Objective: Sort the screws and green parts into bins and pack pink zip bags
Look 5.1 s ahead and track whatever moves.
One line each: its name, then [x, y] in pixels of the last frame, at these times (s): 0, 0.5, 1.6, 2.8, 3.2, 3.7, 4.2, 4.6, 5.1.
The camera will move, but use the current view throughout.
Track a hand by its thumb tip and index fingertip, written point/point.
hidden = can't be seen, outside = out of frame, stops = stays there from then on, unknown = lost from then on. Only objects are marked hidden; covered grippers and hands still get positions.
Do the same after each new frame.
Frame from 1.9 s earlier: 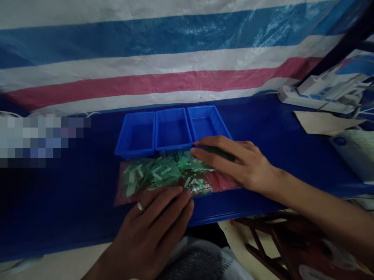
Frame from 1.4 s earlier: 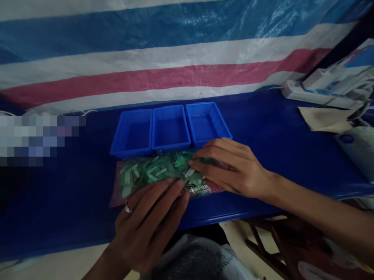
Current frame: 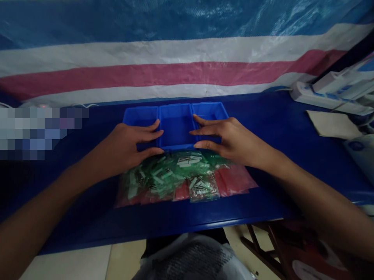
small zip bag of screws and white anchors: [191, 162] [191, 162] [191, 162] [191, 162] [191, 162] [191, 162] [191, 162] [191, 167] [191, 150]
left hand: [165, 152]/[163, 133] [154, 143]/[160, 133] [150, 155]/[163, 150] [149, 146]/[157, 141] [149, 146]/[156, 142] [160, 153]/[170, 138] [161, 153]/[169, 142] [160, 150]/[168, 142] [163, 169]/[164, 136]
right hand: [193, 145]/[186, 135] [199, 137]/[195, 125] [216, 143]/[204, 152] [236, 111]/[219, 115] [222, 126]/[204, 121] [202, 155]/[187, 137] [198, 161]/[186, 141] [192, 180]/[181, 164] [202, 142]/[199, 131]

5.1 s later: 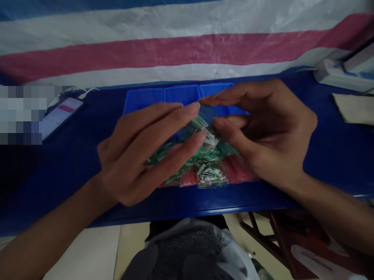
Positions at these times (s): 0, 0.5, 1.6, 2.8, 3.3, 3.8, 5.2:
small zip bag of screws and white anchors: [203, 129] [201, 124] [218, 117] stops
green zip bag of screws and anchors: hidden hidden [204, 147] [196, 151] [207, 140] [192, 125] [227, 95]
left hand: [171, 151]/[171, 114] [174, 133]/[191, 119] [157, 113]/[163, 110] [167, 136]/[180, 134] [167, 135]/[186, 120] [176, 134]/[177, 126] [166, 116]/[170, 136]
right hand: [215, 121]/[216, 104] [209, 131]/[220, 108] [225, 108]/[218, 102] [196, 162]/[186, 149] [218, 136]/[207, 137] [213, 135]/[212, 118] [234, 93]/[231, 79]

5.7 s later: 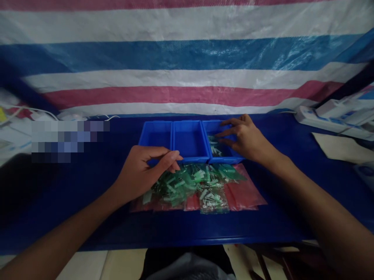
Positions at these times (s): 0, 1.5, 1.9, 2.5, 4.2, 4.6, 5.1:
green zip bag of screws and anchors: [229, 173] [196, 156] [195, 157] [203, 153] [216, 140] stops
green zip bag of screws and anchors: [203, 174] [203, 174] [203, 174] [203, 174] [203, 174] [203, 174] [201, 160]
left hand: [181, 151]/[179, 171] [181, 158]/[182, 148] unknown
right hand: [218, 139]/[213, 140] [203, 161]/[210, 162] [211, 159]/[205, 156] [207, 155]/[207, 138] [213, 159]/[204, 155] [204, 179]/[200, 166] [214, 162]/[201, 165]

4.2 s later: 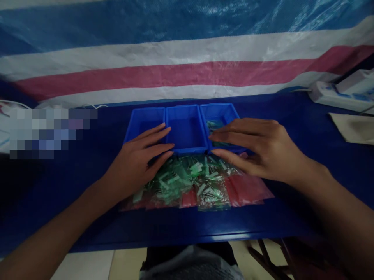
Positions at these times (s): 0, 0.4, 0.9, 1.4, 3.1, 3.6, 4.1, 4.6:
green zip bag of screws and anchors: [196, 166] [196, 166] [196, 152] [185, 144] [194, 160] [221, 126] [230, 108] [218, 116]
left hand: [172, 152]/[177, 146] [172, 154]/[182, 148] [171, 153]/[187, 135] [172, 152]/[175, 149] [178, 154]/[176, 150] [169, 148]/[177, 139] [164, 146]/[173, 145] [165, 147]/[173, 147]
right hand: [212, 150]/[201, 145] [201, 174]/[196, 159] [213, 155]/[196, 160] [203, 168]/[196, 151] [208, 164]/[193, 146] [229, 120]/[228, 112] [225, 117]/[229, 109] [226, 109]/[220, 110]

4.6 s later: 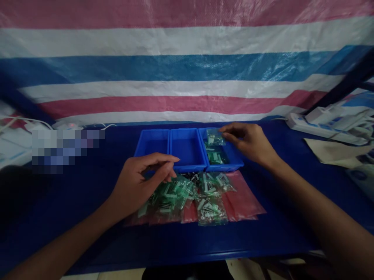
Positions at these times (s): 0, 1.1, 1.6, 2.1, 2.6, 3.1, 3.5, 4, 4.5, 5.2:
green zip bag of screws and anchors: [215, 138] [214, 147] [214, 147] [214, 147] [214, 147] [214, 147] hidden hidden hidden hidden
green zip bag of screws and anchors: [183, 187] [183, 187] [184, 187] [198, 174] [195, 172] [191, 167] [220, 132] [215, 146] [213, 143] [213, 143]
green zip bag of screws and anchors: hidden hidden hidden hidden [189, 186] [189, 186] [189, 186] [189, 186] [189, 186] [206, 182]
right hand: [221, 133]/[217, 133] [193, 192]/[188, 192] [196, 190]/[184, 189] [207, 172]/[196, 167] [210, 176]/[195, 180] [207, 176]/[204, 174] [226, 134]/[228, 122] [210, 145]/[211, 145] [202, 188]/[195, 178] [204, 165]/[202, 161]

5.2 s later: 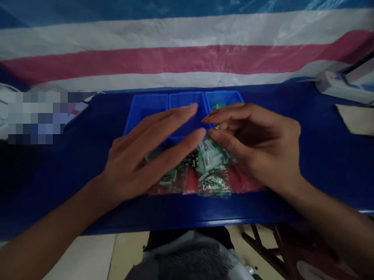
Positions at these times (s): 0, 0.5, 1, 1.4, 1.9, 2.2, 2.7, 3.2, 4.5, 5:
green zip bag of screws and anchors: [212, 153] [195, 127] [200, 141] [190, 141] [224, 107] [223, 113] stops
clear zip bag of shiny screws and anchors: [214, 183] [214, 183] [214, 183] [214, 183] [214, 183] [214, 183] [214, 183] [214, 183] [214, 183] [209, 168]
left hand: [177, 151]/[209, 134] [178, 131]/[175, 135] [184, 134]/[181, 119] [177, 141]/[178, 144] [168, 126]/[170, 140] [171, 130]/[169, 143] [173, 132]/[171, 145] [172, 133]/[173, 148] [172, 141]/[183, 135] [173, 140]/[183, 133]
right hand: [208, 133]/[206, 126] [203, 145]/[197, 133] [207, 138]/[209, 123] [198, 160]/[196, 149] [237, 101]/[235, 82] [237, 106]/[226, 101] [242, 107]/[233, 108] [229, 119]/[218, 120] [207, 191]/[196, 165] [214, 178]/[200, 174]

